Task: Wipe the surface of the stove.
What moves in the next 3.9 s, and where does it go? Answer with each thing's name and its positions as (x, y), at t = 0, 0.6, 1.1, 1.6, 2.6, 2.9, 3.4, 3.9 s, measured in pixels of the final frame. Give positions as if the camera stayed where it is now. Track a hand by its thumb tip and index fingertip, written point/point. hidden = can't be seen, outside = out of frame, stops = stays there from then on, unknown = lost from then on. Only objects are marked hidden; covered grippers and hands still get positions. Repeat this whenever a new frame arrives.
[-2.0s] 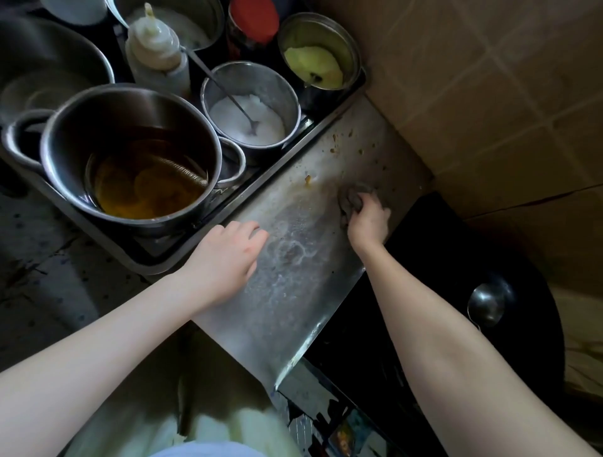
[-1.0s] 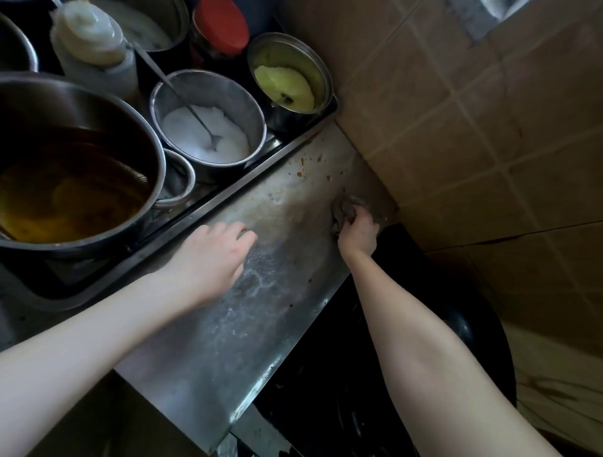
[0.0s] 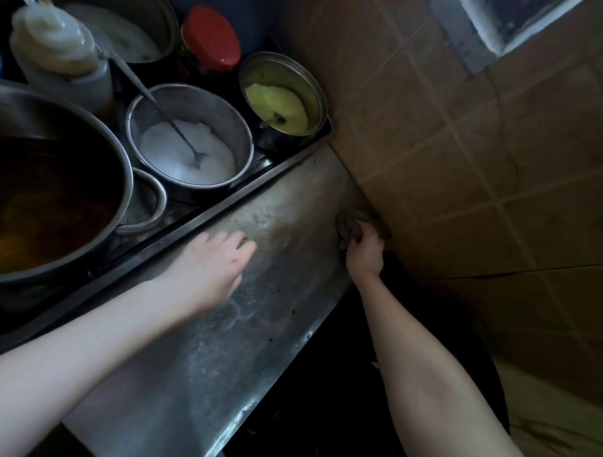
gray cleaning rag: (352, 227) (311, 173) (303, 204) (307, 176) (338, 216) (318, 203) (205, 264) (264, 216)
left hand: (247, 260)/(258, 239) (231, 268)/(244, 243) (230, 266)/(242, 242) (196, 302)/(210, 276) (194, 294)/(210, 266) (185, 301)/(202, 274) (118, 349)/(145, 314) (47, 407)/(78, 364)
right hand: (356, 236)/(355, 220) (312, 180)/(305, 168) (315, 220)/(305, 199) (310, 185)/(304, 169) (340, 224)/(339, 211) (322, 212)/(319, 197) (215, 280)/(210, 263) (273, 226)/(269, 211)

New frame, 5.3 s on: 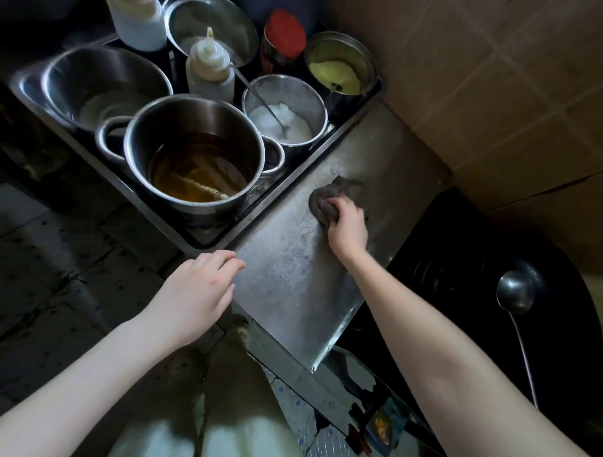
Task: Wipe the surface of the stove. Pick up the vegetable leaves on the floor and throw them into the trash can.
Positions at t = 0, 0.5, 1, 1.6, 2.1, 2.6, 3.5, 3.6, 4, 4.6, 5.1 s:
gray cleaning rag: (329, 202) (278, 289) (337, 262) (291, 293) (293, 293) (293, 293) hidden hidden hidden hidden hidden
left hand: (226, 295)/(235, 272) (210, 295)/(219, 272) (215, 293)/(227, 271) (224, 316)/(244, 292) (327, 373)/(342, 355) outside outside outside outside outside outside
right hand: (334, 215)/(326, 202) (279, 315)/(273, 296) (342, 281)/(336, 260) (296, 325)/(290, 297) (367, 422)/(377, 389) outside outside outside outside outside outside

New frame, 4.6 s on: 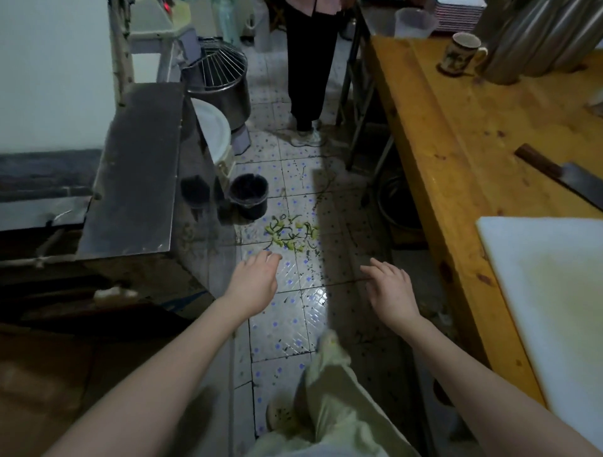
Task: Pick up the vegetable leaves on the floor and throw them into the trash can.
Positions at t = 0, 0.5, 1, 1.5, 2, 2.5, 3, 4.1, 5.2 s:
handful of lettuce scraps and green stems: hidden hidden (278, 220) (278, 220) (278, 220) (278, 220) (278, 223) (268, 216) (259, 192)
bunch of dark green stems: hidden hidden hidden (285, 227) (285, 227) (285, 227) (285, 227) (280, 232) (274, 195)
left hand: (273, 274)/(279, 253) (283, 171)/(286, 158) (278, 185)/(279, 176) (268, 215)/(267, 207) (272, 233)/(268, 224) (279, 244)/(272, 236) (273, 240)/(275, 240) (262, 231)/(265, 230) (252, 189)/(252, 188)
right hand: (370, 283)/(361, 265) (349, 173)/(341, 162) (326, 180)/(322, 172) (309, 212)/(306, 205) (302, 226)/(297, 220) (301, 231)/(297, 225) (296, 236)/(291, 230) (286, 230)/(280, 228) (279, 195)/(275, 194)

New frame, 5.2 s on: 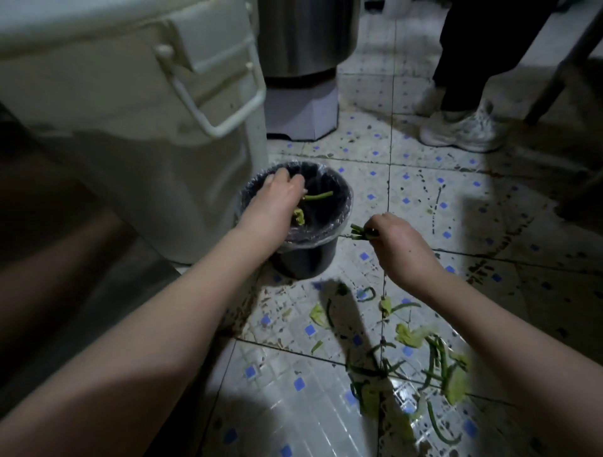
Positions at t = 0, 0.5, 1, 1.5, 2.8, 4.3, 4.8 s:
bunch of dark green stems: (361, 232) (327, 197) hidden hidden hidden hidden hidden
small leaf and sprig scraps: (325, 309) (325, 309) (325, 309) (325, 309) (346, 301) (327, 299) (331, 297)
small yellow-green leaf with curved stems: (389, 306) (389, 306) (389, 306) (389, 306) (387, 307) (391, 295) (400, 285)
left hand: (292, 194)/(295, 192) (273, 210)/(276, 193) (277, 224)/(274, 205) (318, 268)/(329, 245) (330, 297)/(350, 282) (311, 298)/(318, 299) (312, 296)/(325, 295)
right hand: (378, 235)/(368, 232) (343, 198)/(333, 193) (328, 213)/(314, 195) (377, 266)/(365, 244) (398, 319)/(385, 304) (374, 314)/(361, 293) (390, 313)/(371, 296)

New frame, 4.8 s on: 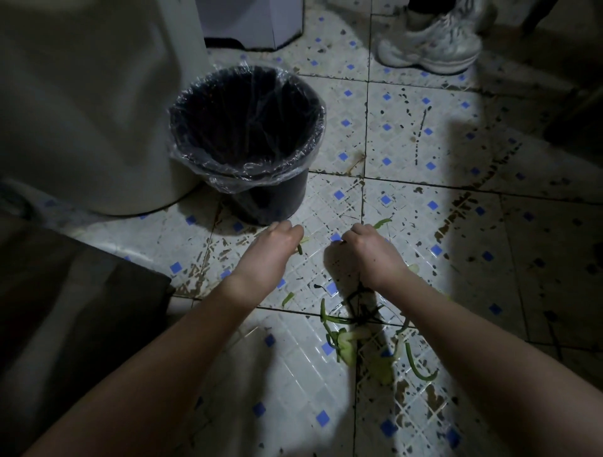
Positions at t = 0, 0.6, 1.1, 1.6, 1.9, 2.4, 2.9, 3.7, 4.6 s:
small leaf and sprig scraps: (301, 244) (308, 168) (223, 119) hidden hidden hidden hidden hidden hidden
small yellow-green leaf with curved stems: (379, 224) (413, 142) (331, 69) hidden hidden hidden hidden hidden hidden
left hand: (278, 245)/(294, 242) (277, 175)/(291, 167) (198, 129)/(216, 115) (168, 160)/(195, 137) (198, 167)/(224, 134) (262, 244)/(290, 217) (265, 301)/(286, 282) (270, 294)/(285, 276) (236, 272)/(248, 255)
right hand: (368, 256)/(347, 238) (385, 172)/(362, 158) (306, 122)/(284, 108) (270, 149)/(245, 126) (297, 151)/(277, 127) (361, 224)/(338, 199) (371, 272)/(348, 249) (372, 278)/(350, 258) (331, 288)/(320, 277)

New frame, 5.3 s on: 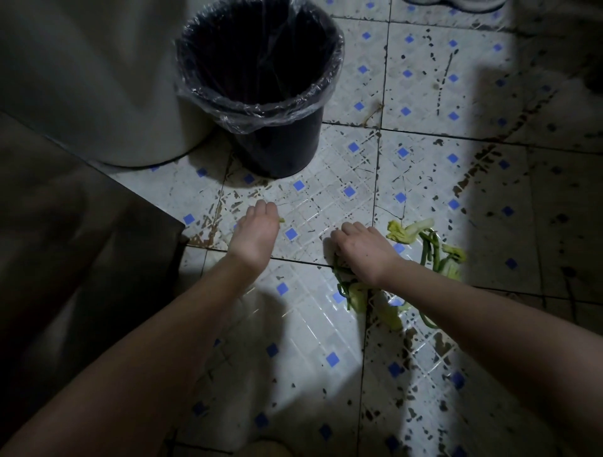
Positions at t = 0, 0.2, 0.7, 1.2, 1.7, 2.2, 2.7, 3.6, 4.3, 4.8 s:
short green stem piece: (281, 221) (287, 236) (289, 241) (294, 215) (249, 28) hidden hidden hidden hidden hidden
lettuce leaf with pale stalk: (406, 231) (406, 231) (406, 231) (406, 231) (406, 231) (406, 231) (406, 231) (406, 231) (410, 231) (458, 233)
left hand: (254, 229)/(270, 210) (260, 247)/(280, 226) (260, 254)/(281, 231) (265, 233)/(285, 207) (218, 36)/(228, 18) (195, 71)/(216, 58) (269, 99)/(275, 76) (347, 251)/(378, 219) (354, 242)/(379, 233) (369, 257)/(394, 253)
right hand: (353, 253)/(336, 238) (348, 264)/(322, 249) (364, 280)/(335, 268) (371, 231)/(349, 224) (358, 104)/(329, 77) (291, 65)/(271, 42) (359, 108)/(337, 74) (422, 241)/(411, 215) (429, 236)/(417, 226) (476, 243)/(464, 237)

